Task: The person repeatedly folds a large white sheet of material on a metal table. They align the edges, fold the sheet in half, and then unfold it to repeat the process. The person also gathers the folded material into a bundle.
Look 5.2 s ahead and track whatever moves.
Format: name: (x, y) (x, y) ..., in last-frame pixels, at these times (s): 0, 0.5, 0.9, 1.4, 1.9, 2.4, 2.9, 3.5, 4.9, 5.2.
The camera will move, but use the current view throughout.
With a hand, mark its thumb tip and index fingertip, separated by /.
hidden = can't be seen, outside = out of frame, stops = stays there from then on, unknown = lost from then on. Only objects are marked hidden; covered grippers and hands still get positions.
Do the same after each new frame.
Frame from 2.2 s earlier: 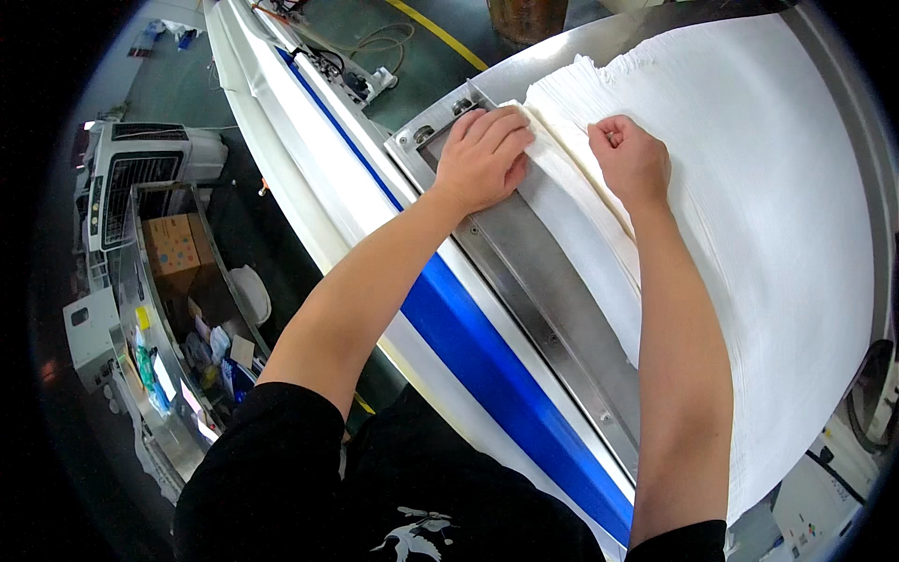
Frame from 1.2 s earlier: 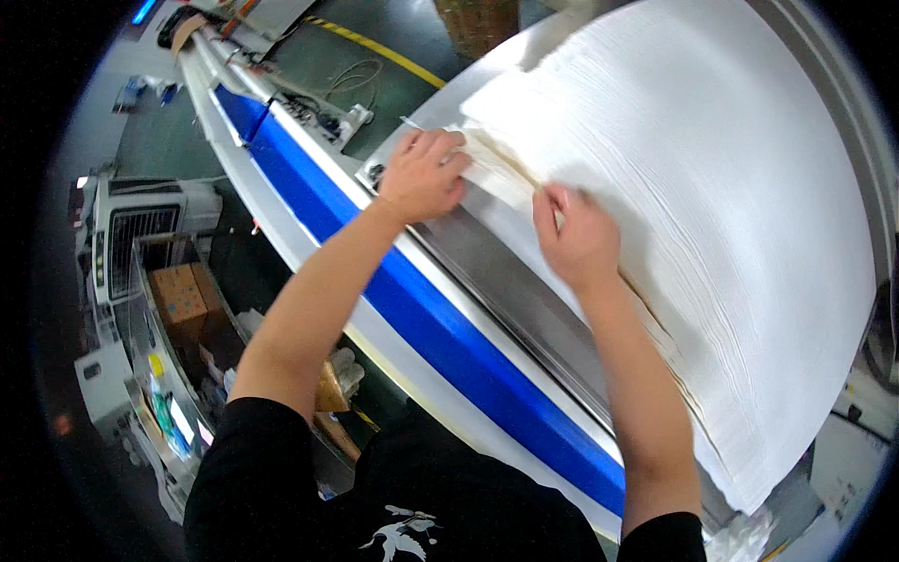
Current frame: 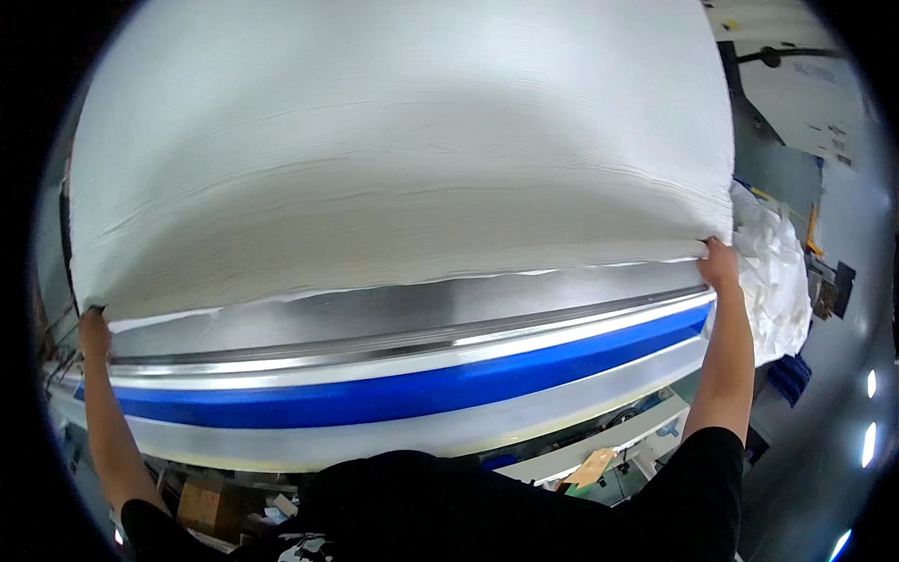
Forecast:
stack of long white fabric strips: (414, 270) (295, 334) (349, 414) (322, 403) (354, 406) (311, 337) (311, 337) (311, 337) hidden hidden
stack of long white fabric strips: hidden hidden hidden hidden hidden hidden hidden (131, 278) (185, 286) (306, 261)
left hand: (90, 327)/(90, 314) (78, 353)/(80, 337) (134, 424)/(138, 412) (130, 394)/(129, 392) (112, 374)/(109, 362) (118, 347)/(110, 338) (125, 326)/(119, 317) (131, 321)/(120, 312) (99, 327)/(96, 292) (94, 304)/(101, 287)
right hand: (698, 252)/(698, 242) (759, 298)/(753, 274) (717, 344)/(710, 334) (697, 347)/(699, 346) (658, 361)/(658, 338) (606, 332)/(616, 326) (179, 309)/(189, 297) (85, 262)/(91, 248) (362, 235)/(393, 232) (621, 212)/(622, 229)

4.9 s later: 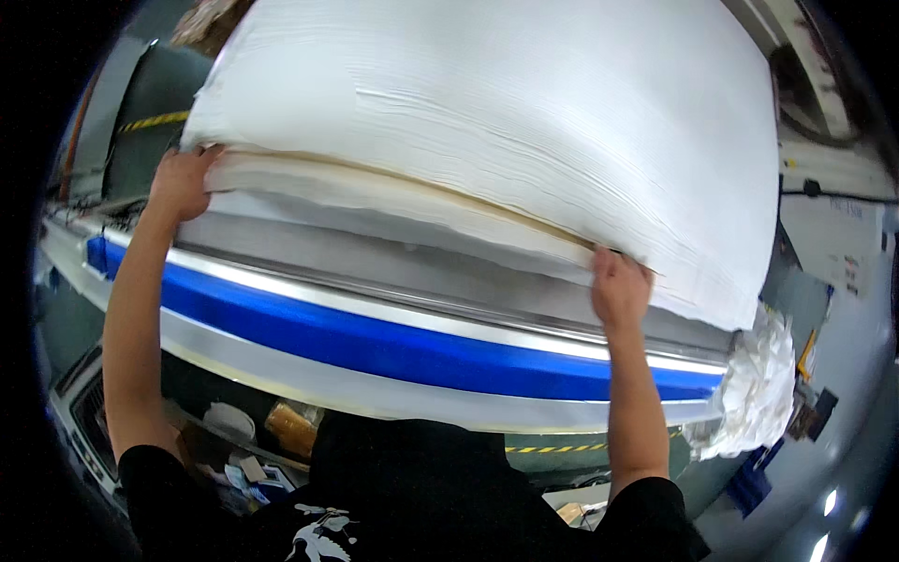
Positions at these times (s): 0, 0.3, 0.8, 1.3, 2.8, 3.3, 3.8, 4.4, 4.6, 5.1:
stack of long white fabric strips: (414, 208) (524, 246) (553, 275) (549, 252) (473, 365) (501, 364) (495, 368) (451, 366) (424, 369) (264, 348)
left hand: (200, 187)/(219, 149) (195, 163)/(212, 151) (165, 167)/(174, 158) (160, 174)/(176, 158) (159, 255)/(157, 240) (314, 248)/(320, 230) (522, 303)/(530, 294) (564, 353)/(568, 345) (484, 302)/(484, 289) (410, 341)/(410, 313)
right hand: (602, 251)/(602, 257) (704, 293)/(695, 304) (728, 334)/(726, 331) (748, 348)/(746, 337) (703, 417)/(705, 408) (700, 408)/(699, 398) (683, 409)/(682, 396) (626, 408)/(623, 394) (614, 385)/(619, 381) (591, 381)/(594, 373)

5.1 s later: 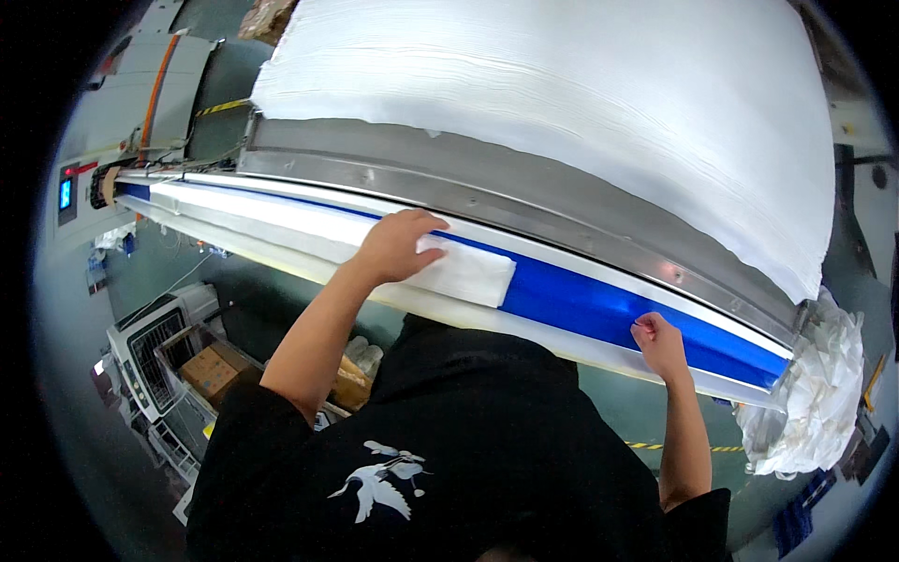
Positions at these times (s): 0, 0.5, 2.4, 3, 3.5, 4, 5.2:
stack of long white fabric strips: (302, 229) (233, 226) hidden hidden hidden hidden hidden
large loose white fabric sheets: hidden hidden (525, 112) (565, 27) (650, 188) (535, 121) (514, 96)
left hand: (438, 250)/(441, 226) (381, 256)/(378, 235) (333, 90)/(339, 47) unknown
right hand: (634, 329)/(640, 323) (539, 321)/(545, 305) (543, 326)/(549, 321) (677, 165)/(640, 135) unknown

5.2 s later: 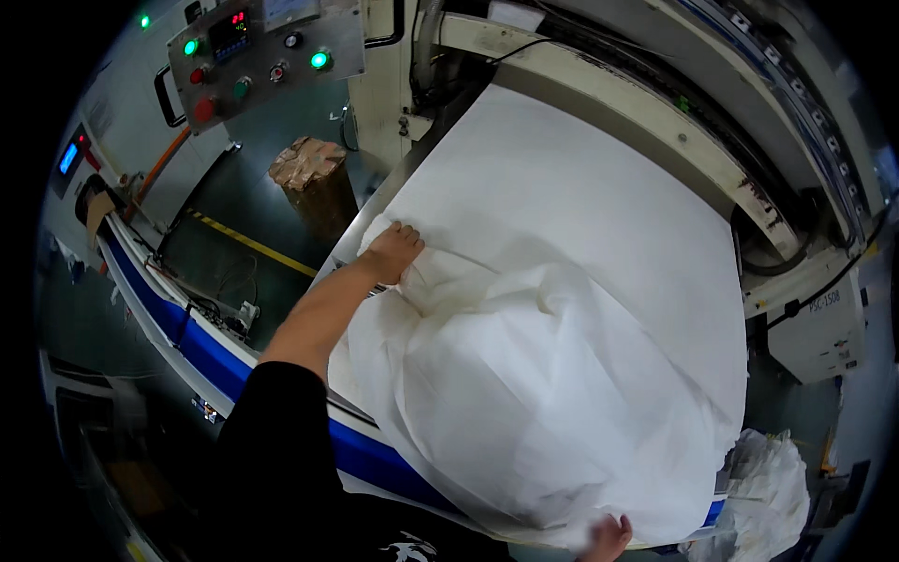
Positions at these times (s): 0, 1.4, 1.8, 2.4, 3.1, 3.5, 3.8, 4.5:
large loose white fabric sheets: (541, 393) (571, 431) (555, 399) (545, 386) (672, 430) (624, 477) (591, 466) (615, 452)
left hand: (399, 268)/(415, 245) (433, 366)/(436, 347) (413, 260)/(414, 244) (396, 242)/(400, 228) (589, 486)/(647, 478) (452, 390)/(467, 365) (563, 385)/(566, 368) (552, 412)/(551, 403)
right hand: (605, 525)/(625, 515) (604, 549)/(615, 540) (607, 531)/(631, 522) (602, 526)/(623, 517) (725, 379)/(698, 348) outside/(584, 527) (600, 558)/(596, 546) unknown

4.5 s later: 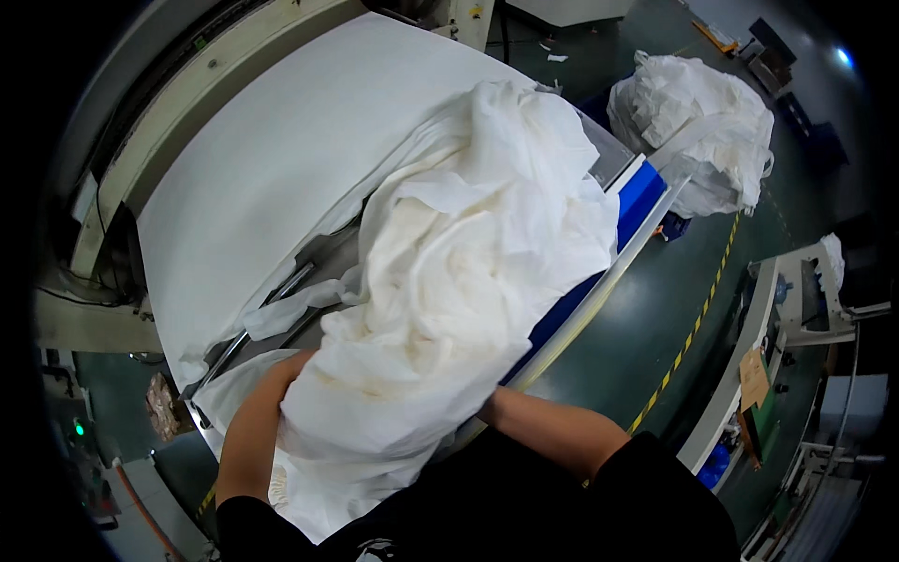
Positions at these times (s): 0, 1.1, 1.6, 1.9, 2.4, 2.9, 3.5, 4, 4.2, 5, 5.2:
large loose white fabric sheets: (449, 288) (457, 313) (779, 219) (826, 237) (815, 138) (794, 103) (741, 101) (722, 107) (713, 111) hidden hidden
left hand: (346, 353)/(350, 340) (353, 431)/(346, 396) (776, 385)/(786, 311) (836, 293)/(842, 243) (800, 226)/(817, 196) (789, 153)/(794, 130) (723, 130)/(722, 116) (721, 143)/(720, 130) (709, 191)/(705, 186) (641, 353)/(636, 354) (643, 358)/(638, 360)

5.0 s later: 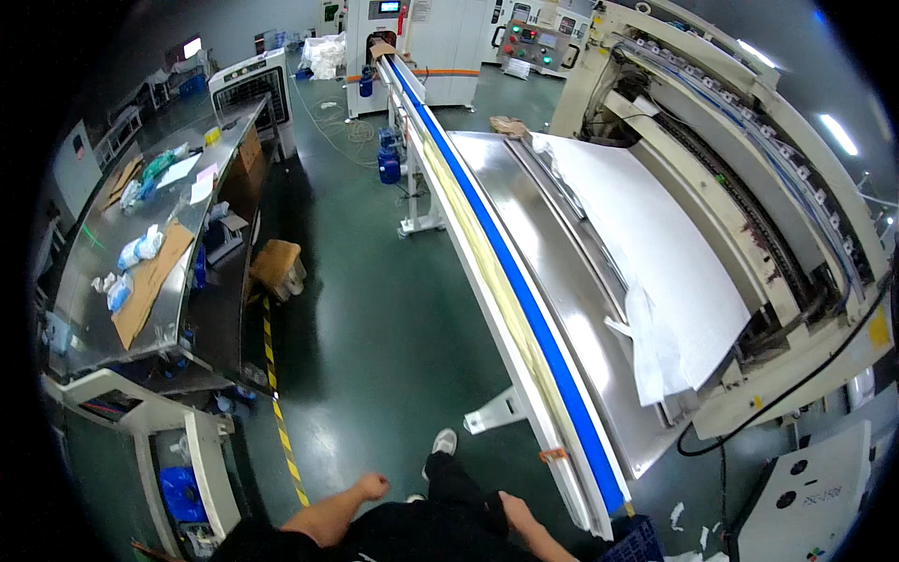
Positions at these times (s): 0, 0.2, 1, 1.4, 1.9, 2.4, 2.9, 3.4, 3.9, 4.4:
left hand: (382, 485)/(379, 484) (372, 489)/(370, 488) (419, 217)/(421, 217) (501, 158)/(506, 155) (529, 154)/(532, 154) (513, 164)/(514, 162) (511, 163)/(513, 160) (510, 163)/(514, 159) (513, 151)/(519, 145) (518, 150)/(527, 145)
right hand: (492, 499)/(493, 496) (469, 448)/(469, 443) (503, 267)/(504, 267) (520, 262)/(538, 269) (518, 265)/(534, 275) (539, 219)/(544, 224) (540, 150)/(541, 154) stops

